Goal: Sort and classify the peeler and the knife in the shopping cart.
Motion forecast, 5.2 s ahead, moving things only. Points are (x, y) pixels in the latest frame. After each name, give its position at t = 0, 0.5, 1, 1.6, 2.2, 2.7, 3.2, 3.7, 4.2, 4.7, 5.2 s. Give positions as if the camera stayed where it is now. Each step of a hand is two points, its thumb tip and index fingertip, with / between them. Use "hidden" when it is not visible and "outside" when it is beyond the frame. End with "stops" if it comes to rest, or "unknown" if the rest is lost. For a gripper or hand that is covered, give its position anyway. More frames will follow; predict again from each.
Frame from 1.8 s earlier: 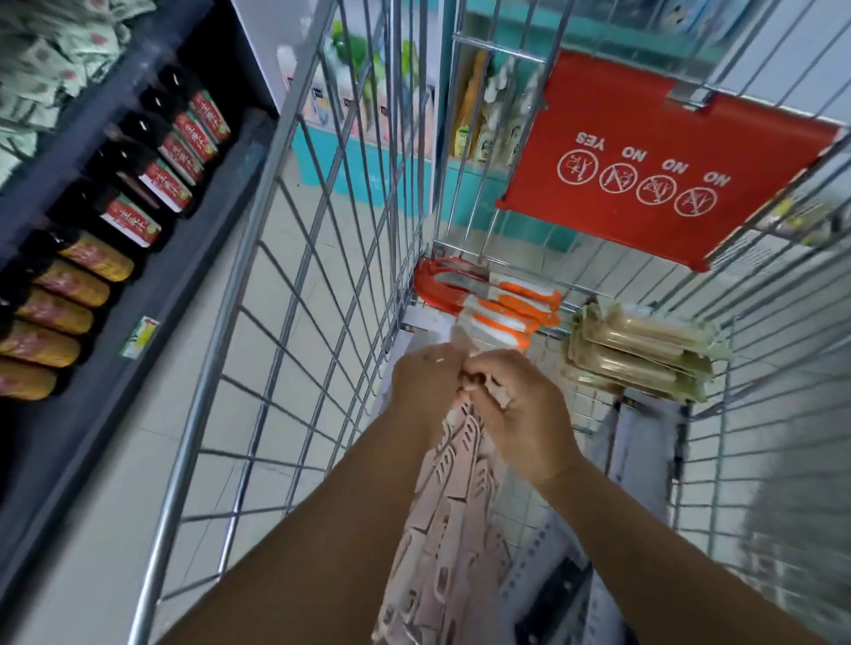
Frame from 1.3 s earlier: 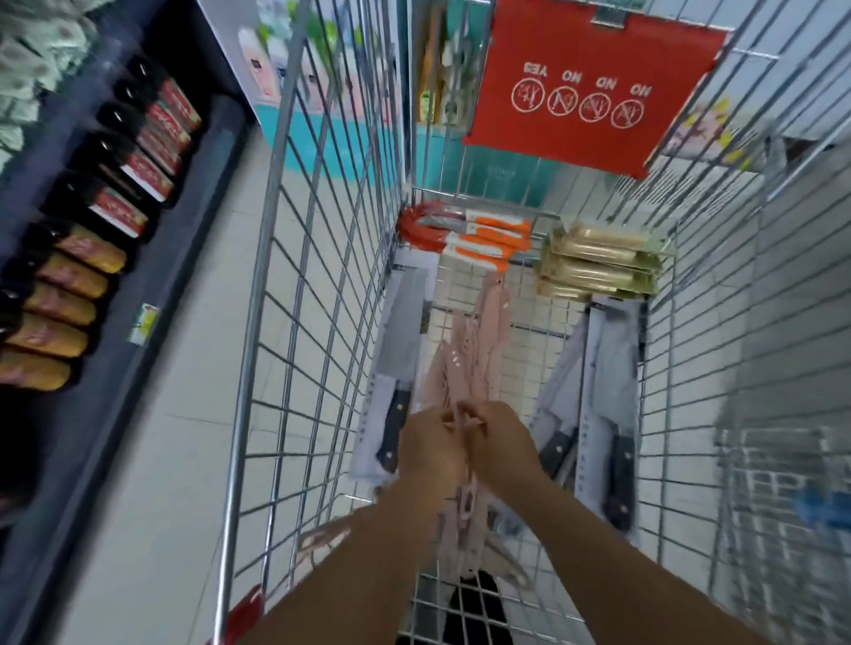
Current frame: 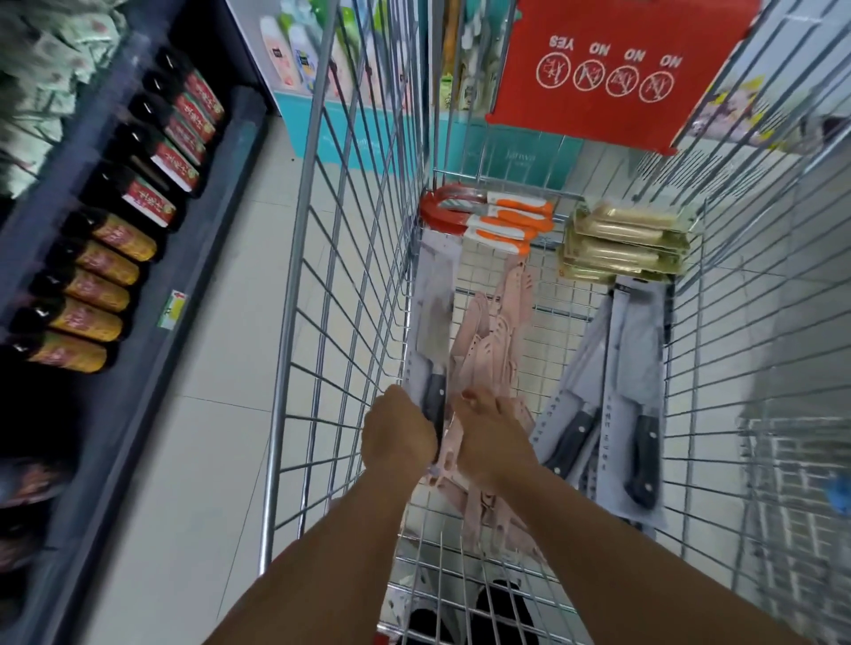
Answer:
bunch of pink knives: (488, 372) (475, 394) (475, 394) (481, 397) (447, 378) (442, 364) (445, 348) (432, 356) (433, 340) stops
packaged black-handled knife: (428, 346) (514, 366) (627, 410) (584, 407) (594, 397) stops
left hand: (407, 414)/(407, 406) (495, 435)/(490, 447) (603, 496)/(612, 468) (485, 469)/(521, 427) (470, 487)/(503, 456) (484, 385)/(495, 342) (476, 390)/(498, 341) (440, 421)/(444, 372) (485, 305)/(489, 267) (501, 282)/(503, 286) (490, 325)/(496, 319)
right hand: (458, 449)/(449, 388) (507, 409)/(525, 382) (618, 470)/(669, 425) (554, 467)/(534, 429) (553, 462)/(524, 415) (519, 397)/(522, 348) (482, 380)/(490, 339) (461, 400)/(438, 380) (502, 322)/(507, 293) (513, 291)/(500, 293) (491, 333)/(486, 336)

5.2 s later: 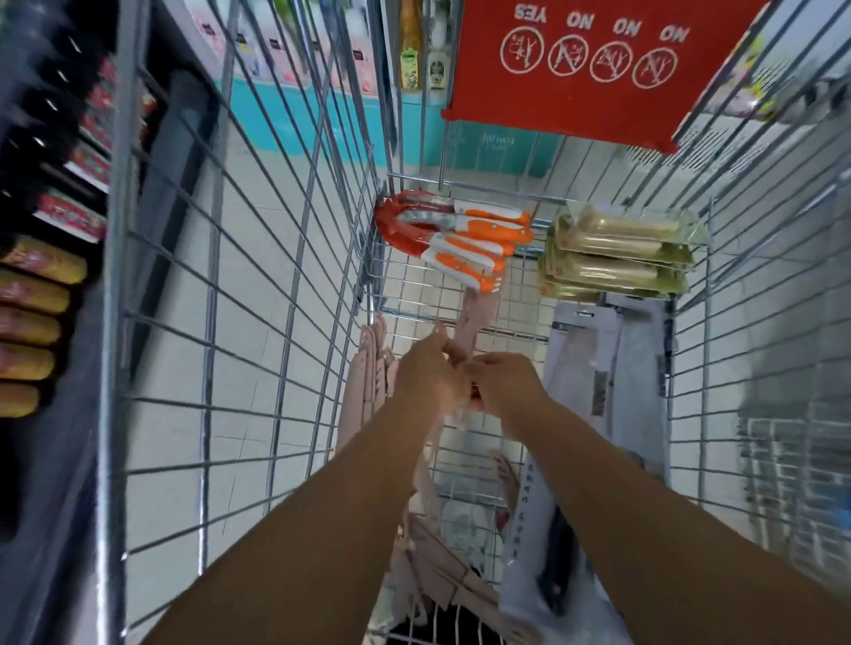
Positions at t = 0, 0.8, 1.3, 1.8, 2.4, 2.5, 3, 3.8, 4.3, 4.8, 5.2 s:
bunch of pink knives: (399, 386) (392, 426) (392, 436) (403, 443) (418, 450) (417, 456) (420, 437) (421, 461) (424, 444) (420, 442) (425, 454)
packaged black-handled knife: (569, 432) (569, 432) (569, 432) (569, 432) (569, 432) (569, 432) (569, 432) (569, 432) (569, 432) (569, 432) (592, 439)
left hand: (460, 365)/(468, 358) (370, 508)/(368, 449) (449, 569)/(476, 530) (460, 589)/(462, 563) (449, 528)/(446, 499) (459, 513)/(460, 476) (436, 482)/(449, 453) (514, 531)/(508, 539) (425, 525)/(453, 461) (468, 559)/(481, 507) (523, 553)/(520, 486)
right hand: (463, 372)/(457, 378) (401, 515)/(366, 471) (534, 549)/(514, 513) (552, 535)/(531, 480) (568, 473)/(553, 465) (550, 482)/(544, 462) (526, 484)/(545, 474) (510, 467)/(512, 474) (538, 542)/(536, 510) (558, 547)/(555, 524) (572, 529)/(559, 475)

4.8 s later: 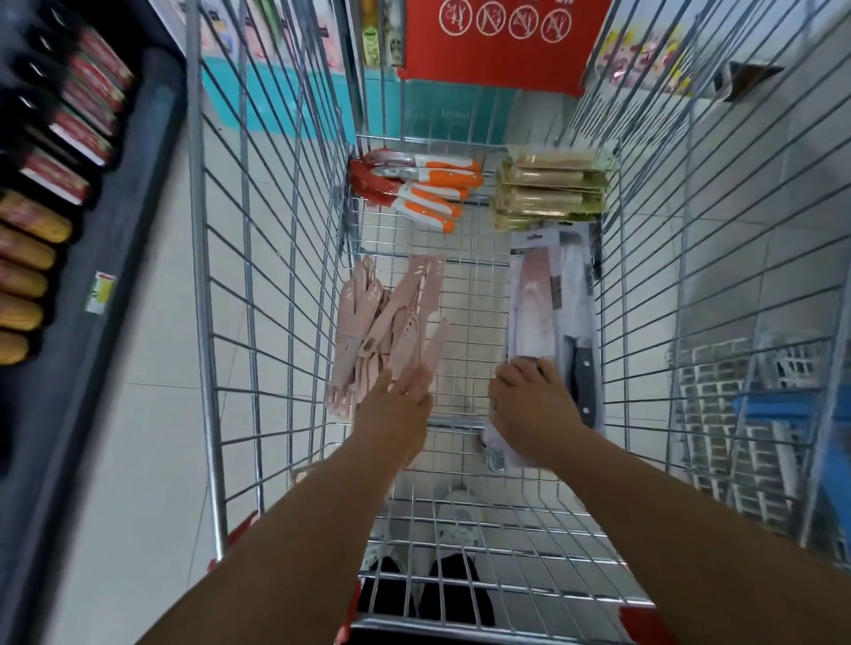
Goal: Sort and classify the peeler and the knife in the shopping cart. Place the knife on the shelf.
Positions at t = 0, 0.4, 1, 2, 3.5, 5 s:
packaged black-handled knife: (535, 335) (527, 332) (495, 325) (472, 347) hidden hidden
packaged black-handled knife: (578, 326) (578, 326) (563, 333) (545, 348) hidden hidden
left hand: (422, 417)/(433, 383) (463, 402)/(463, 357) (496, 402)/(475, 357) (482, 411)/(447, 340) unknown
right hand: (493, 402)/(493, 392) (501, 379)/(492, 345) (553, 400)/(584, 343) (529, 422)/(567, 353) unknown

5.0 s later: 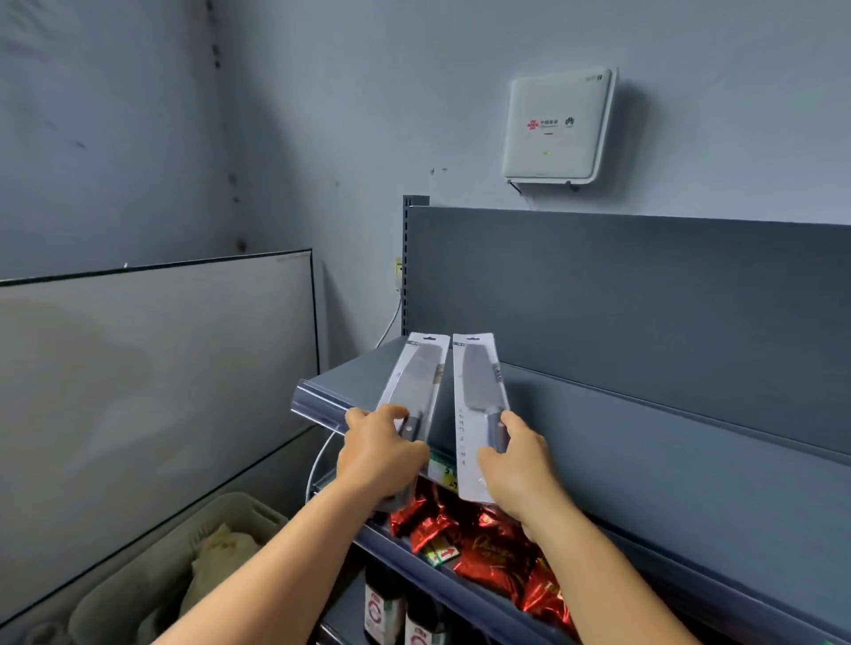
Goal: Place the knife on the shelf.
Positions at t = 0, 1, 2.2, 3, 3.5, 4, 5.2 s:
packaged black-handled knife: (410, 406) (388, 371) hidden hidden hidden hidden hidden
packaged black-handled knife: (479, 412) (429, 388) hidden hidden hidden hidden hidden
left hand: (418, 443)/(404, 403) (404, 392)/(392, 388) unknown
right hand: (487, 448)/(494, 408) (430, 400)/(454, 388) unknown

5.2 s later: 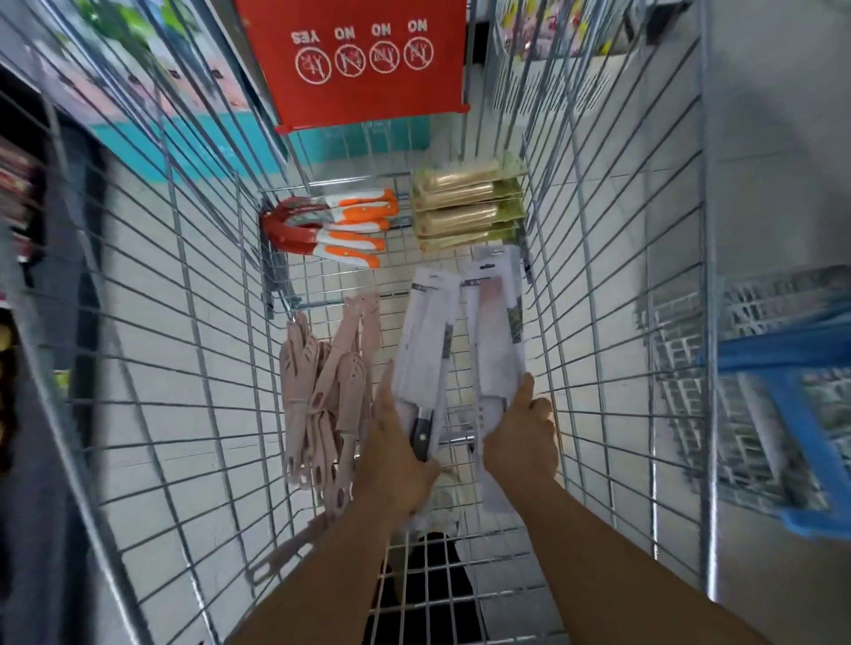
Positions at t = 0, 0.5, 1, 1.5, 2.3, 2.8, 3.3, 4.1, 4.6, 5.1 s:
packaged black-handled knife: (423, 379) (365, 418) hidden hidden hidden hidden hidden hidden hidden hidden
packaged black-handled knife: (496, 372) (469, 404) (46, 430) hidden hidden hidden hidden hidden hidden hidden
left hand: (439, 459)/(388, 370) (403, 477)/(338, 384) unknown
right hand: (495, 430)/(537, 372) (465, 446)/(494, 386) outside/(59, 427) unknown

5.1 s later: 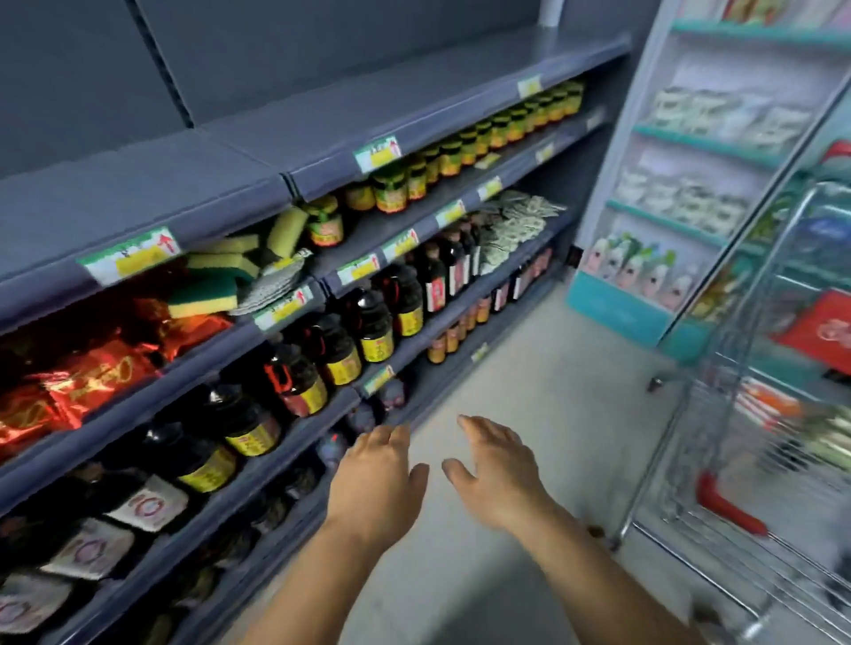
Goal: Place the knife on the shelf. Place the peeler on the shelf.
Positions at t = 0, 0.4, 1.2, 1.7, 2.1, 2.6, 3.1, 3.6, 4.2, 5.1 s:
packaged black-handled knife: hidden (835, 544) (835, 544) (835, 544) (835, 544) (835, 544) (835, 544) (822, 557) (797, 534) outside
orange and white peeler: (735, 395) (735, 395) (735, 395) (735, 395) (735, 395) (729, 391) (726, 398) (744, 443) (758, 435) (842, 308)
left hand: (427, 454)/(411, 415) (655, 472)/(635, 428) (830, 447)/(826, 424) (794, 410)/(792, 386) (764, 409)/(747, 387) (753, 403)/(736, 402) (748, 406)/(736, 417) (763, 454)/(733, 438) (787, 441)/(747, 434) outside/(820, 294)
right hand: (444, 450)/(460, 405) (682, 473)/(693, 443) outside (848, 458)/outside (771, 413)/(779, 398) (748, 407)/(755, 400) (744, 425)/(734, 421) (805, 529)/outside (819, 517)/outside outside

